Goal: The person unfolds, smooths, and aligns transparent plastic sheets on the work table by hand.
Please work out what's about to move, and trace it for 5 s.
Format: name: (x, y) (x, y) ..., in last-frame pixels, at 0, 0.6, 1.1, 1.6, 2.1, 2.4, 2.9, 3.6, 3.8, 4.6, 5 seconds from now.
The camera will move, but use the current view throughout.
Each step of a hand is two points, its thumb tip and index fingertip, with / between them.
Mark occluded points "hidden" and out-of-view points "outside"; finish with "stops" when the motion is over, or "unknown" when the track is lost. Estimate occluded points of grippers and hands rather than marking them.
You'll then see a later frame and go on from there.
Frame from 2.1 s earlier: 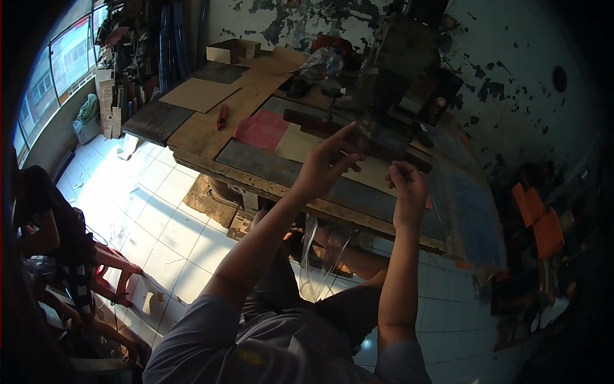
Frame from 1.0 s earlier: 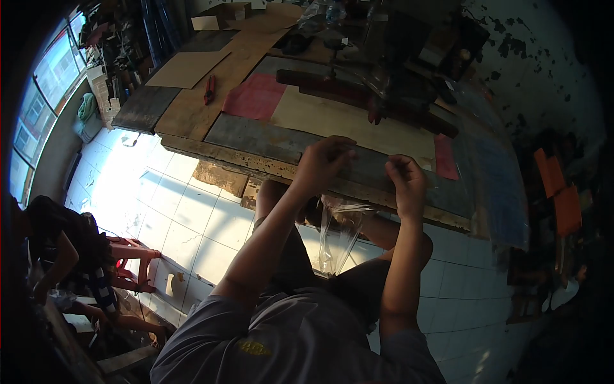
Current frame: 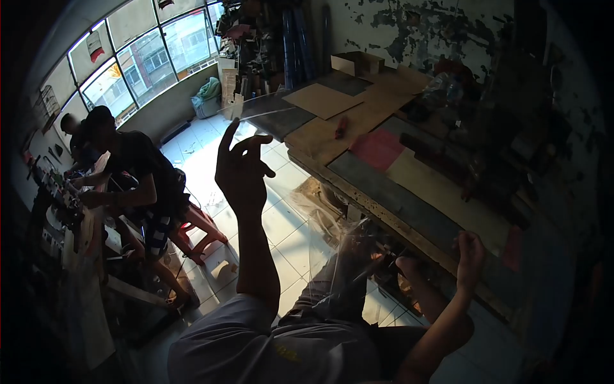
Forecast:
transparent plastic sheet: (312, 213) (315, 212) (305, 231) (239, 234) (244, 253) (246, 246) (313, 216) (443, 257) (423, 259) (445, 255) (451, 255)
left hand: (257, 142)/(239, 121) (248, 162)/(233, 151) (228, 184)/(214, 171) (183, 189)/(173, 180) (189, 181)/(182, 169) (189, 178)/(182, 165) (224, 122)/(203, 95) (462, 193)/(461, 190) (452, 213)/(451, 212) (451, 241)/(457, 226) (442, 240)/(457, 226)
right hand: (464, 236)/(460, 234) (461, 236)/(458, 237) (461, 237)/(458, 237) (460, 238)/(458, 238) (461, 238)/(459, 237) (461, 238)/(459, 237) (458, 237)/(459, 236) (421, 303)/(445, 297) (386, 302)/(404, 292) (481, 242)/(483, 238) (488, 240)/(494, 235)

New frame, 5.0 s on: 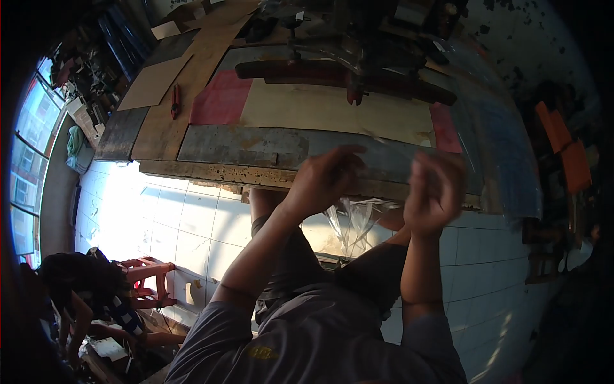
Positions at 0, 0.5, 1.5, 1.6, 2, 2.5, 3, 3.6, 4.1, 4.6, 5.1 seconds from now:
transparent plastic sheet: (369, 195) (357, 193) (354, 188) (354, 188) (355, 190) (356, 194) (356, 193) (356, 194) (354, 193) (355, 193) (347, 187)
left hand: (348, 172)/(359, 147) (360, 154)/(356, 129) (352, 150)/(353, 139) (353, 150)/(354, 141) (349, 146)/(352, 139) (343, 147)/(350, 150) (351, 153)/(348, 137) (351, 152)/(350, 136) (344, 142)/(352, 138) (344, 152)/(345, 139) (342, 130)/(343, 119)
right hand: (416, 161)/(422, 152) (383, 147)/(382, 147) (390, 155)/(387, 148) (390, 155)/(387, 147) (388, 155)/(387, 147) (395, 156)/(388, 150) (388, 159)/(390, 143) (391, 156)/(389, 146) (390, 156)/(389, 147) (385, 158)/(386, 150) (383, 135)/(381, 131)

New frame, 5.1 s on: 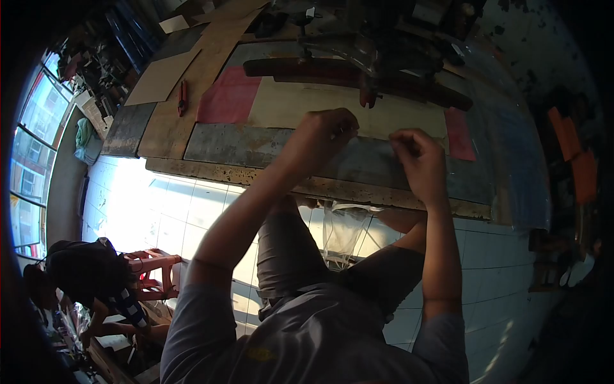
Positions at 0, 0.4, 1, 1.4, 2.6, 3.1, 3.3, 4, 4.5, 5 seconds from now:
transparent plastic sheet: (357, 194) (358, 173) (357, 169) (358, 160) (365, 148) (369, 148) (370, 148) (369, 149) (362, 155) (359, 171)
left hand: (353, 134)/(354, 123) (344, 120)/(352, 113) (338, 135)/(354, 118) (341, 143)/(348, 115) (347, 149)/(348, 124) stops
right hand: (396, 141)/(394, 137) (391, 124)/(385, 115) (389, 137)/(377, 117) (390, 152)/(382, 120) (396, 137)/(386, 122) (397, 136)/(388, 122) (397, 134)/(388, 121) (398, 136)/(388, 122) (386, 139)/(377, 113) (376, 144)/(373, 120)

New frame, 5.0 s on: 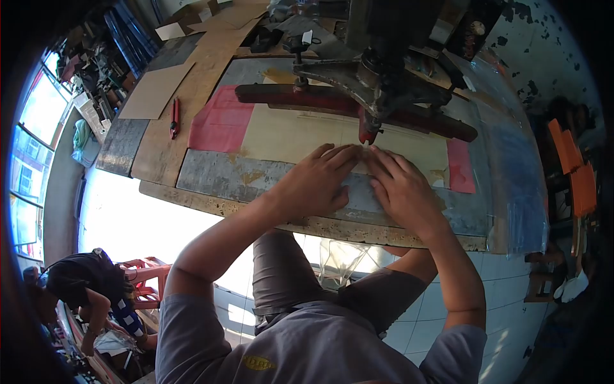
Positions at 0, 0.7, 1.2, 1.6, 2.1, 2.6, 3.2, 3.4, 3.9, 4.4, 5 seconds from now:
transparent plastic sheet: (355, 211) (354, 218) (355, 220) (355, 223) (355, 210) (359, 202) (361, 199) (360, 200) (361, 202) stops
left hand: (346, 189)/(357, 155) (342, 189)/(360, 156) (343, 194)/(350, 157) (344, 192)/(349, 156) (359, 176)/(358, 139) (359, 173)/(357, 137) stops
right hand: (373, 182)/(371, 156) (380, 188)/(378, 160) (389, 191)/(391, 165) (372, 204)/(379, 173) (371, 168)/(378, 138) stops

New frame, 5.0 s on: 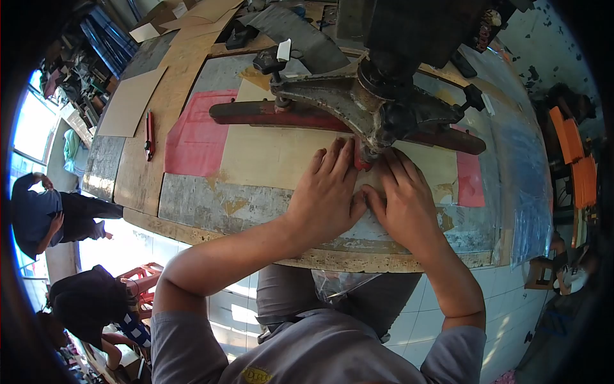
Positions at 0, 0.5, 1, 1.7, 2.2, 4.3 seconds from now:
transparent plastic sheet: (359, 235) (358, 235) (357, 235) (356, 235) (354, 246) (354, 261)
left hand: (358, 192)/(354, 157) (359, 193)/(355, 160) (359, 195)/(352, 155) (361, 195)/(352, 158) (346, 226)/(343, 186) (335, 249)/(335, 228)
right hand: (369, 188)/(380, 154) (370, 189)/(382, 155) (369, 189)/(381, 156) (369, 188)/(380, 155) (375, 211)/(389, 180) (385, 237)/(391, 222)

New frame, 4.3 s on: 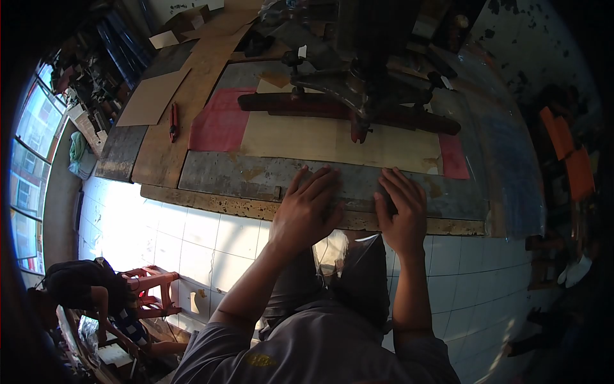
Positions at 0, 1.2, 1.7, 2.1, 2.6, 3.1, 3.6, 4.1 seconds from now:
transparent plastic sheet: (355, 216) (350, 221) (345, 220) (346, 222) (348, 225) (348, 236) (348, 268) (339, 240)
left hand: (339, 204)/(338, 185) (340, 207)/(339, 181) (340, 211)/(336, 183) (341, 213)/(337, 190) (345, 182)/(347, 154) (361, 175)/(355, 176) (376, 182)/(379, 186) (219, 143)/(254, 130)
right hand: (380, 195)/(384, 181) (375, 197)/(381, 175) (355, 185)/(368, 153) (354, 198)/(368, 165) (349, 235)/(362, 200) (354, 258)/(369, 224) (349, 275)/(405, 245) (370, 290)/(405, 257)

